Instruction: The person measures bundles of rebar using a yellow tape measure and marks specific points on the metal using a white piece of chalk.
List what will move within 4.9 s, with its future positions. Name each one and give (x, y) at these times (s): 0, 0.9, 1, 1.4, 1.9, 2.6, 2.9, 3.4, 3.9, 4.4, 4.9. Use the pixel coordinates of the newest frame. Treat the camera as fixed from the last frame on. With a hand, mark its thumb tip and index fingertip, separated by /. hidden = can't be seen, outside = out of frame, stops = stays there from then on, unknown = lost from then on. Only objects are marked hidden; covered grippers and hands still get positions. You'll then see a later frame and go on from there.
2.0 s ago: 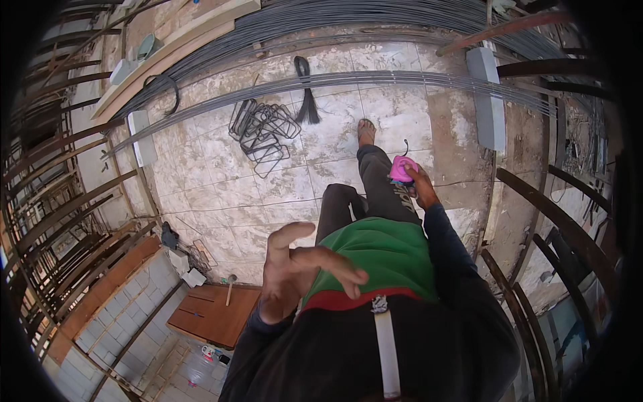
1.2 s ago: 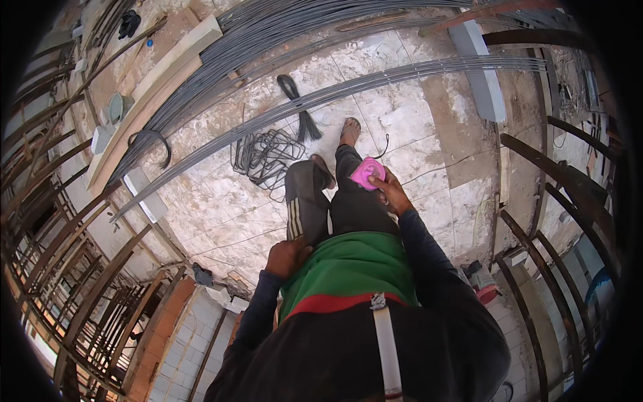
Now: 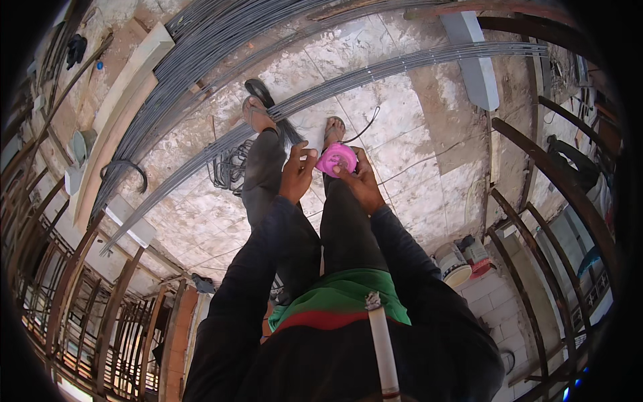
pink and teal tape measure with yellow blade: (338, 160) (348, 135) (356, 136) (363, 130) (360, 123) (336, 116) (328, 122) (283, 104) (274, 112) stops
white piece of chalk: hidden hidden hidden hidden hidden hidden hidden hidden hidden (361, 117) (347, 81)
lit white cigarette: (382, 346) (382, 346) (329, 141) hidden hidden hidden hidden hidden (315, 124) stops
left hand: (315, 151)/(308, 144) (293, 206)/(318, 177) (280, 213)/(318, 184) (334, 128)/(341, 124) (330, 134)/(328, 131) (343, 126)/(337, 113) (334, 131)/(328, 118) (291, 108)/(288, 104) (282, 105)/(283, 103) stops
right hand: (336, 166)/(344, 149) (347, 136)/(359, 135) (353, 135)/(364, 136) (362, 129)/(370, 133) (357, 124)/(368, 123) (342, 127)/(334, 137) (335, 114)/(336, 117) (358, 72)/(361, 75) (374, 80)/(373, 88) (363, 111)/(364, 110) (347, 83)/(352, 83)

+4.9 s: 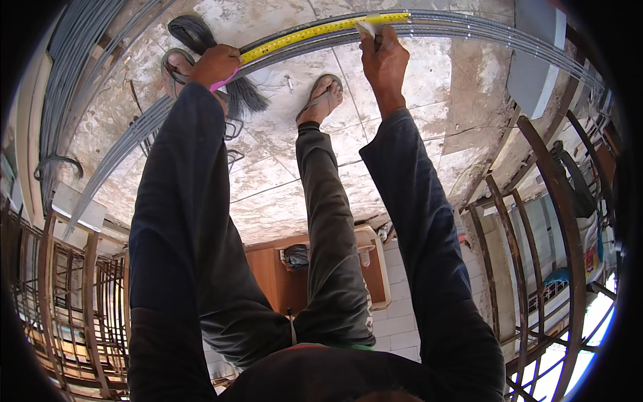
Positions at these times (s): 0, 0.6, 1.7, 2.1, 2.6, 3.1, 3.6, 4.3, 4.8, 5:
pink and teal tape measure with yellow blade: (226, 70) (230, 71) (225, 105) (205, 88) (183, 122) (171, 110) (174, 96) (181, 92) stops
white piece of chalk: (366, 29) (347, 15) (353, 45) (399, 91) (391, 72) (382, 54) (384, 93) (310, 30) (284, 26) (282, 27)
left hand: (237, 63)/(240, 59) (241, 59)/(244, 57) (234, 110)/(233, 104) (218, 86)/(215, 84) (196, 122)/(195, 115) (181, 104)/(184, 101) (185, 85)/(186, 79) (189, 81)/(193, 75) stops
right hand: (364, 33)/(373, 35) (341, 16)/(357, 16) (352, 52)/(360, 54) (396, 95)/(404, 94) (370, 60)/(378, 67) (389, 57)/(390, 49) (381, 94)/(390, 93) (307, 36)/(321, 38) (284, 32)/(296, 31) (281, 32)/(293, 32)

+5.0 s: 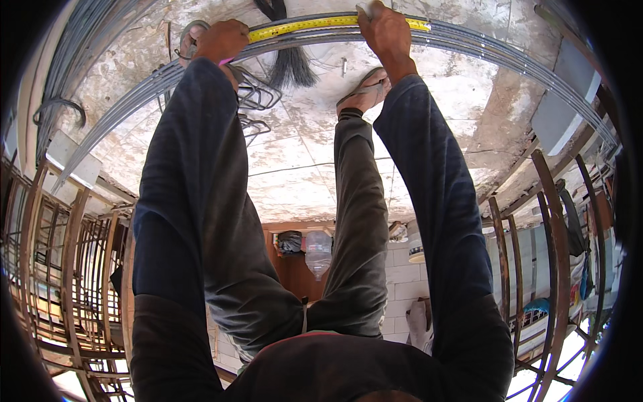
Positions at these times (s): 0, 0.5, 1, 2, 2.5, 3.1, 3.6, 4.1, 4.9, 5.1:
pink and teal tape measure with yellow blade: (229, 47) (232, 46) (202, 91) (187, 128) (202, 147) (206, 149) (206, 159) (196, 173) (180, 76) (179, 75)
white piece of chalk: (364, 8) (358, 8) (361, 32) (361, 44) (361, 49) hidden hidden hidden (364, 108) (361, 106)
left hand: (245, 37)/(245, 30) (247, 37)/(246, 29) (214, 89)/(214, 88) (201, 126)/(200, 121) (217, 141)/(216, 138) (221, 144)/(219, 140) (222, 152)/(220, 147) (214, 168)/(212, 161) (192, 67)/(197, 60) (191, 66)/(195, 59)
right hand: (361, 13)/(372, 16) (357, 13)/(368, 15) (355, 39)/(363, 37) (391, 73)/(396, 76) (359, 60)/(369, 60) (349, 64)/(355, 64) (392, 75)/(392, 75) (401, 79)/(403, 74) (358, 115)/(369, 114) (356, 111)/(367, 109)

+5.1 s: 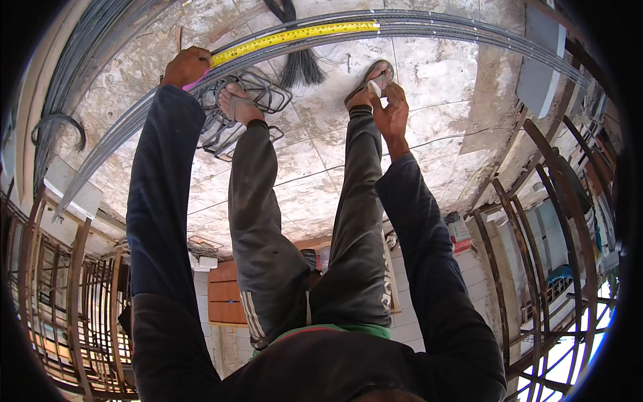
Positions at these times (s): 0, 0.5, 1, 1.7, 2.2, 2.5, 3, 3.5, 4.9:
pink and teal tape measure with yellow blade: (195, 73) (200, 72) (201, 70) (195, 115) (223, 102) (232, 105) (233, 102) (223, 103) (189, 87)
white piece of chalk: (376, 88) (365, 49) (327, 22) (313, 25) (312, 27) (316, 36) (318, 46) (335, 80) (343, 74)
left hand: (208, 64)/(211, 60) (211, 60)/(211, 58) (214, 64)/(215, 60) (204, 113)/(205, 113) (254, 95)/(254, 90) (258, 96)/(261, 90) (256, 94)/(264, 87) (250, 94)/(254, 92) (201, 69)/(201, 67)
right hand: (372, 94)/(382, 90) (363, 55)/(372, 61) (322, 25)/(333, 30) (306, 29)/(318, 29) (311, 35)/(319, 30) (312, 45)/(323, 42) (311, 54)/(320, 48) (334, 87)/(342, 88) (337, 81)/(348, 88)

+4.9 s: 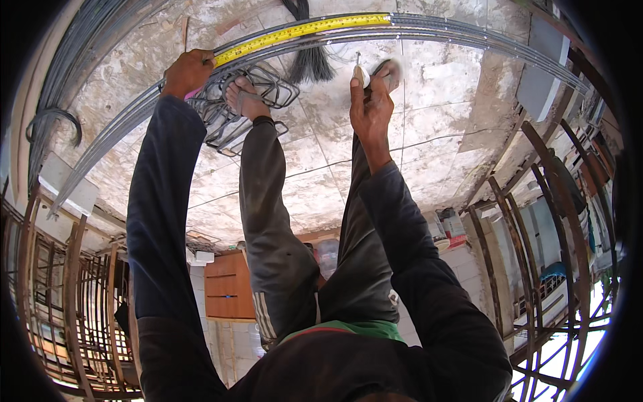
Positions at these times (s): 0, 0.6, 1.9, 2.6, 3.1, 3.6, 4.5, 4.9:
pink and teal tape measure with yellow blade: (196, 80) (208, 73) (210, 91) (138, 152) (157, 123) (163, 97) (174, 86) (164, 83)
white piece of chalk: (360, 75) (352, 82) (401, 152) (380, 146) (356, 146) (325, 117) (300, 68) (276, 45)
left hand: (210, 62)/(210, 60) (221, 54)/(221, 51) (222, 83)/(224, 79) (152, 140)/(153, 134) (170, 107)/(172, 99) (175, 80)/(172, 76) (183, 75)/(184, 72) (170, 70)/(172, 65)
right hand: (354, 82)/(363, 89) (347, 88)/(356, 90) (399, 154)/(401, 164) (381, 152)/(387, 157) (355, 151)/(365, 155) (324, 125)/(332, 126) (298, 75)/(309, 75) (273, 45)/(285, 51)

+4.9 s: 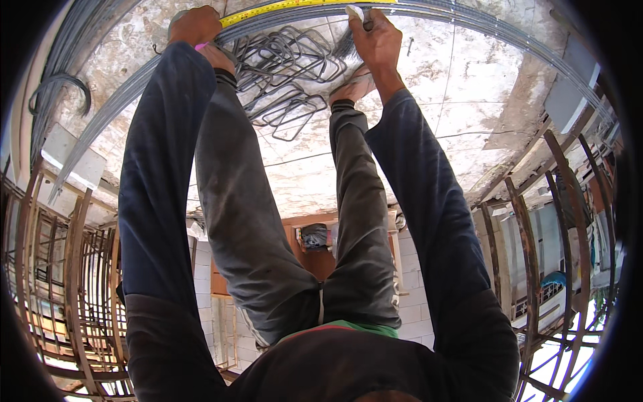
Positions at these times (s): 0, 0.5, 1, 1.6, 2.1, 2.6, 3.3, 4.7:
pink and teal tape measure with yellow blade: (203, 35) (218, 27) (215, 26) (231, 134) (241, 138) (244, 141) (264, 181) (292, 173)
white piece of chalk: (355, 13) hidden hidden (337, 1) (348, 75) (384, 62) (325, 34) outside
left hand: (212, 21)/(214, 16) (230, 13)/(232, 8) (228, 17)/(231, 11) (279, 130)/(276, 130) (281, 140)/(278, 137) (281, 145)/(280, 138) (302, 181)/(301, 178) (307, 172)/(305, 173)
right hand: (352, 13)/(363, 22) outside outside (331, 6)/(341, 5) (343, 75)/(345, 70) (383, 65)/(389, 65) (334, 27)/(329, 27) (418, 6)/(411, 1)

